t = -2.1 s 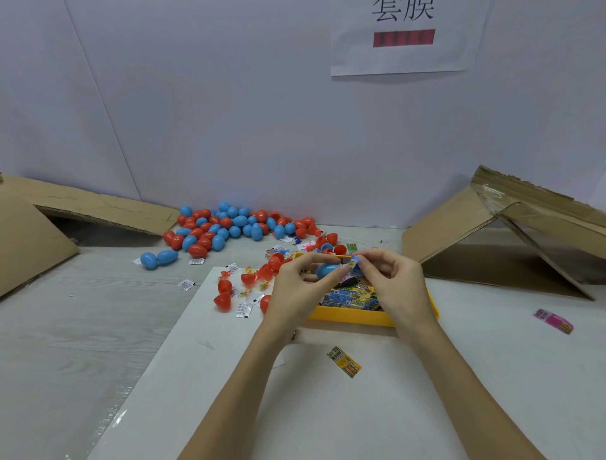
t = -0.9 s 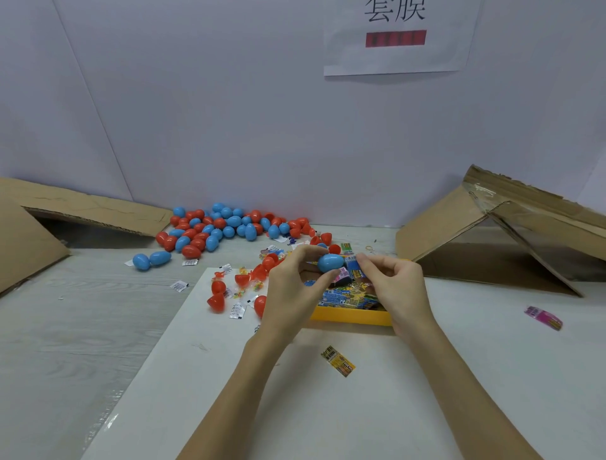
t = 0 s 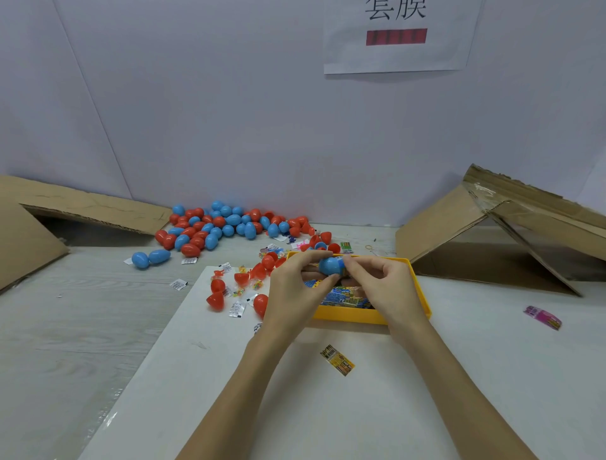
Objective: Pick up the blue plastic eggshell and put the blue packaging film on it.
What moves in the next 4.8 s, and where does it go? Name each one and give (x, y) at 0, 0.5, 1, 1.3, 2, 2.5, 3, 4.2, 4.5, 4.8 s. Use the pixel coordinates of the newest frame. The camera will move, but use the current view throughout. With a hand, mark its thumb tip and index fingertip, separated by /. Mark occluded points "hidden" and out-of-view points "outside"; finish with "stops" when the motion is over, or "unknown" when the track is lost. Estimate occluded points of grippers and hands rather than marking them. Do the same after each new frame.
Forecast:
blue plastic eggshell: (330, 267) (329, 257) (329, 256) (336, 251) (339, 259) (338, 263) (340, 258) (519, 188) hidden hidden
blue packaging film: (342, 267) (343, 252) (343, 252) (344, 256) (342, 267) (342, 268) (342, 261) (519, 190) hidden hidden
left hand: (337, 275)/(329, 250) (333, 263)/(321, 239) (334, 262)/(326, 239) (343, 264)/(335, 231) (332, 256)/(339, 238) (327, 258)/(335, 246) (330, 254)/(335, 237) (331, 284)/(329, 270) (333, 285)/(327, 264) (319, 240)/(307, 235)
right hand: (348, 257)/(344, 258) (340, 259)/(347, 247) (340, 260)/(341, 249) (347, 253)/(336, 252) (338, 255)/(319, 265) (338, 254)/(327, 258) (348, 245)/(334, 253) (483, 190)/(446, 184) (377, 250)/(361, 252) (370, 253)/(352, 259)

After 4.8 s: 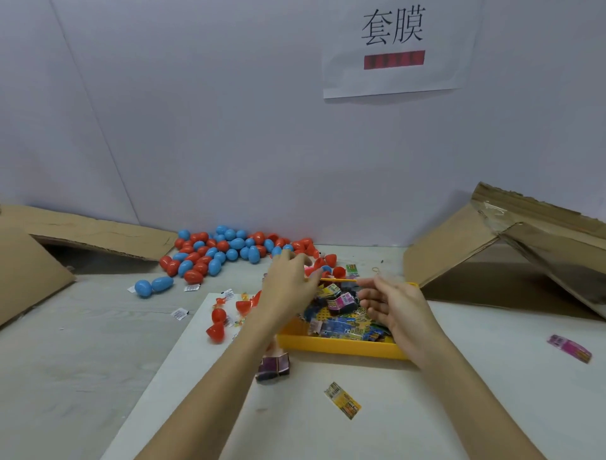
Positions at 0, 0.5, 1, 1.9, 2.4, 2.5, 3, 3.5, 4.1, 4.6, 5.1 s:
blue plastic eggshell: (254, 255) (295, 275) (346, 300) (337, 290) (308, 284) (309, 285) (310, 285) (321, 293) (329, 293) stops
blue packaging film: hidden hidden hidden hidden (334, 324) (332, 327) (350, 296) (346, 295) (353, 284) (345, 292) (344, 287)
left hand: (322, 266)/(310, 260) (267, 250)/(265, 254) (341, 309)/(342, 300) (340, 298)/(336, 277) (315, 288)/(306, 273) (316, 289)/(308, 273) (318, 289)/(309, 273) (330, 296)/(320, 279) (336, 299)/(329, 280) (336, 302)/(335, 282) (336, 298)/(332, 271)
right hand: (375, 279)/(357, 285) (370, 278)/(354, 287) (355, 288)/(345, 286) (355, 282)/(348, 281) (334, 325)/(339, 313) (337, 323)/(340, 313) (351, 296)/(346, 309) (345, 296)/(350, 295) (354, 285)/(354, 283) (355, 287)/(350, 284) (344, 294)/(344, 278)

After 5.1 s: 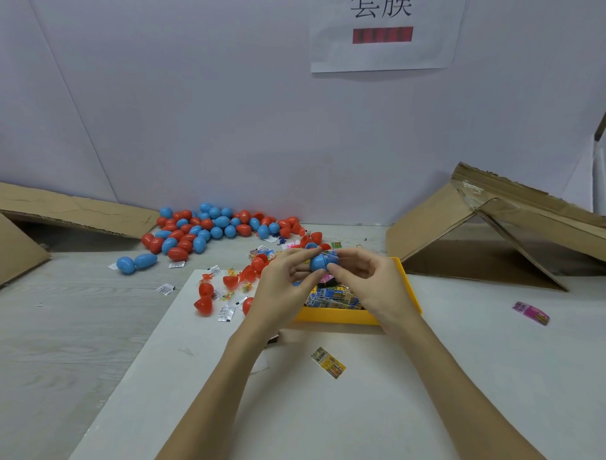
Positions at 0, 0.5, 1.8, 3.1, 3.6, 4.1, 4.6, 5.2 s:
blue plastic eggshell: (321, 263) (318, 262) (325, 250) (325, 262) (323, 253) (322, 252) (320, 257) (333, 257)
left hand: (323, 270)/(319, 244) (320, 267)/(318, 240) (328, 261)/(320, 224) (315, 254)/(323, 242) (309, 245)/(319, 234) (312, 250)/(315, 233) (321, 268)/(322, 241) (318, 272)/(324, 243)
right hand: (331, 266)/(331, 251) (331, 265)/(331, 243) (334, 250)/(321, 253) (327, 250)/(309, 258) (323, 254)/(327, 241) (334, 249)/(327, 248) (332, 251)/(325, 249) (324, 259)/(331, 244)

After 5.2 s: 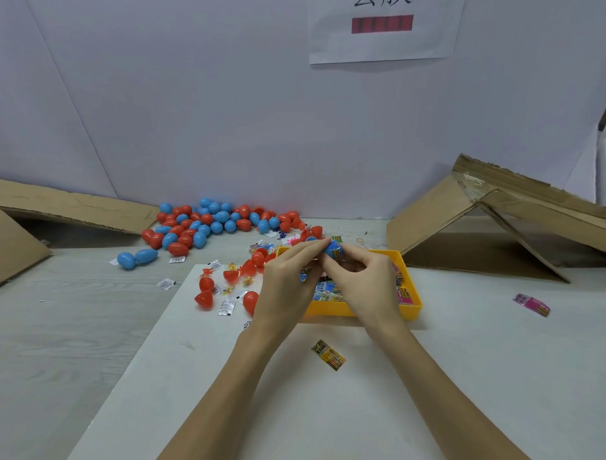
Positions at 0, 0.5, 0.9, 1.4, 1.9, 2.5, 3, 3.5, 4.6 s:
blue plastic eggshell: (332, 250) (322, 248) (325, 248) (324, 250) (375, 208) hidden hidden hidden hidden
blue packaging film: (335, 251) (323, 248) (326, 248) (325, 250) (375, 210) hidden hidden hidden hidden
blue plastic eggshell: (263, 226) (263, 226) (263, 226) (263, 226) (263, 226) (263, 226) (289, 235) (322, 246) (313, 251)
left hand: (318, 266)/(323, 236) (323, 258)/(314, 226) (326, 256)/(318, 230) (319, 252)/(317, 237) (306, 261)/(306, 249) (311, 271)/(311, 238) (271, 230)/(268, 219) (315, 238)/(319, 241) (314, 252)/(315, 242)
right hand: (323, 252)/(331, 237) (338, 248)/(332, 244) (343, 245)/(338, 238) (336, 249)/(332, 236) (382, 215)/(376, 211) (356, 250)/(342, 248) (351, 254)/(338, 253) (345, 253)/(336, 239) (343, 252)/(333, 250)

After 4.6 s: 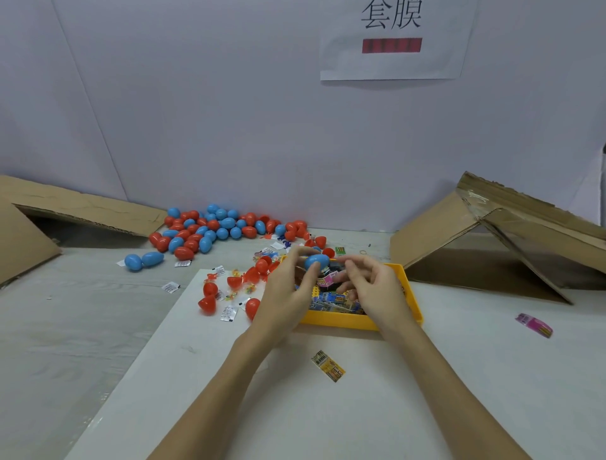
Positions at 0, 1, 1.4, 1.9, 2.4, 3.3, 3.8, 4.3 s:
blue plastic eggshell: (317, 262) (310, 268) (309, 269) (303, 267) (296, 275) (322, 268) stops
blue packaging film: hidden (332, 299) (328, 288) (326, 275) (320, 275) (337, 268) (331, 268) (327, 266)
left hand: (318, 263)/(319, 252) (303, 260)/(309, 257) (304, 261)/(310, 258) (310, 264)/(309, 254) (317, 269)/(315, 269) (324, 272)/(316, 254) (319, 273)/(320, 256) (317, 269)/(320, 259)
right hand: (346, 263)/(337, 261) (333, 297)/(334, 286) (334, 281)/(332, 284) (334, 274)/(331, 274) (328, 271)/(322, 272) (341, 262)/(337, 267) (333, 270)/(334, 262) (335, 266)/(332, 253)

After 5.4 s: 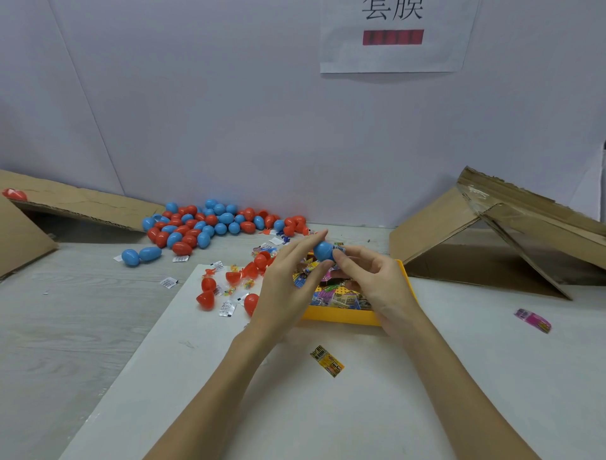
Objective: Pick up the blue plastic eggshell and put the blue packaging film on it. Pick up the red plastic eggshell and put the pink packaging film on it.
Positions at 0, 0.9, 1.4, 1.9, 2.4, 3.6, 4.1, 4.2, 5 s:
blue plastic eggshell: (324, 251) (324, 256) (328, 260) (321, 256) (326, 258) (514, 201) hidden hidden hidden
blue packaging film: (333, 256) (326, 266) (331, 265) (323, 258) (330, 258) (517, 201) hidden hidden hidden
left hand: (328, 262)/(323, 229) (318, 257)/(325, 235) (323, 257)/(328, 239) (311, 252)/(316, 236) (319, 255)/(320, 246) (317, 282)/(317, 270) (321, 282)/(309, 257) (314, 260)/(299, 247) (262, 237)/(257, 229)
right hand: (337, 249)/(332, 245) (327, 251)/(316, 260) (330, 248)/(316, 254) (328, 260)/(323, 242) (328, 264)/(327, 245) (461, 183)/(444, 186) (362, 257)/(347, 257) (361, 258)/(346, 258) (355, 259)/(342, 261)

